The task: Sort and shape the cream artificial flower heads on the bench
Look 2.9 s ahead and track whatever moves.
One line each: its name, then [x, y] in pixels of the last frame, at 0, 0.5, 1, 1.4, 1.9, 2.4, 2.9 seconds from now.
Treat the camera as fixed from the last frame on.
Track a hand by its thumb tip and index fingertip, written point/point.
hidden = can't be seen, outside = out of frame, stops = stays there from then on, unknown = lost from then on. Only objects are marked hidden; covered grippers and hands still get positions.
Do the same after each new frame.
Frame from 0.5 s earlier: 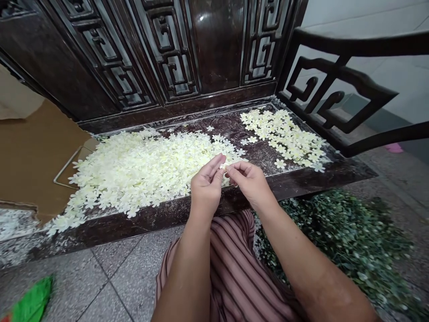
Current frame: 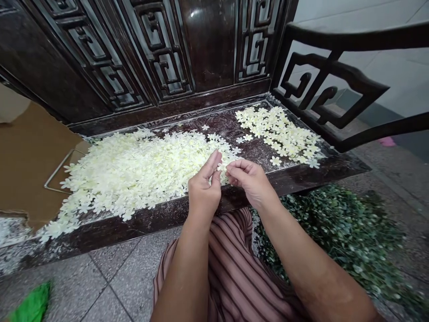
left hand: [223, 174]/[219, 150] [223, 176]/[221, 150] [223, 174]/[223, 151] [227, 171]/[225, 167] [226, 170]/[223, 168] [224, 170]/[227, 169] [225, 171]/[228, 171]
right hand: [224, 167]/[228, 170] [227, 166]/[230, 168] [231, 167]/[232, 169] [230, 172]/[229, 172] [226, 172]/[226, 172] [226, 172]/[229, 172] [231, 174]/[230, 173]

